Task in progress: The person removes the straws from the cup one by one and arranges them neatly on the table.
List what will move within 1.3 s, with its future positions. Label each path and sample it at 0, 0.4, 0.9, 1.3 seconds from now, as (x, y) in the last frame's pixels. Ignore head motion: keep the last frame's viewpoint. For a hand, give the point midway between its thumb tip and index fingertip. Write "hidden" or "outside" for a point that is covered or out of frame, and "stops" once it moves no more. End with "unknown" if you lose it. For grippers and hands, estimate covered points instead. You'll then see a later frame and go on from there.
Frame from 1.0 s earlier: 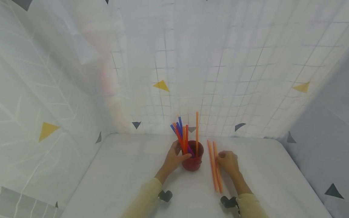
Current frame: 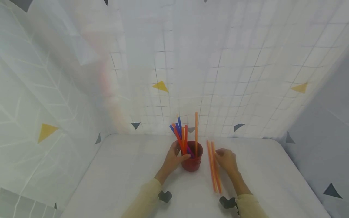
right hand: (220, 152) (211, 142) (195, 137) (190, 139)

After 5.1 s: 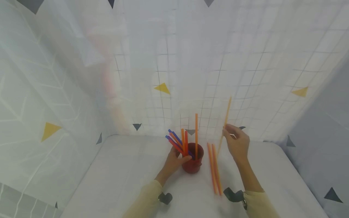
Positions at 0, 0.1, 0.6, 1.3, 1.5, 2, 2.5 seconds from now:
yellow straw: (224, 128) (225, 131) (225, 148) (223, 164) (223, 166) (221, 169) (221, 169)
right hand: (228, 127) (229, 130) (229, 144) (227, 158) (227, 161) (225, 163) (224, 163)

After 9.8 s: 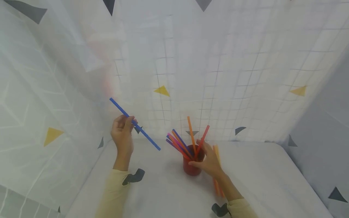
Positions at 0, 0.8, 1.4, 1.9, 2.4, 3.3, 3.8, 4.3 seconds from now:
blue straw: (136, 125) (156, 150) (161, 163) (161, 168) (161, 169) (163, 171) (163, 171) (165, 176)
left hand: (133, 117) (159, 140) (164, 151) (166, 157) (166, 157) (166, 159) (166, 159) (168, 144)

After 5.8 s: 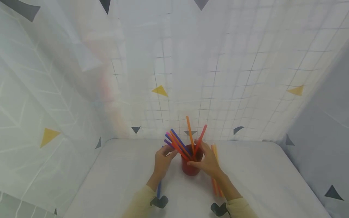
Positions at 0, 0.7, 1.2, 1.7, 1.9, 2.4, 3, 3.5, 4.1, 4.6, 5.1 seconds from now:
purple straw: (175, 148) (173, 146) (172, 142) (154, 131) (151, 132) (151, 145) (153, 155) (155, 163) (157, 169) stops
left hand: (181, 148) (180, 147) (171, 136) (152, 125) (149, 124) (148, 133) (153, 142) (157, 148) (160, 154) stops

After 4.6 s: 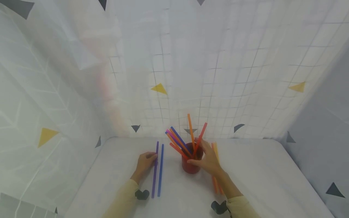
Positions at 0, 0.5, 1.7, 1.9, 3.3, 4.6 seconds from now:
purple straw: (155, 170) (157, 169) (163, 165) stops
red straw: (180, 151) (180, 151) (180, 151) (180, 151) (181, 153) (173, 146)
left hand: (160, 155) (161, 155) (161, 152) (164, 149) (186, 155) (175, 142)

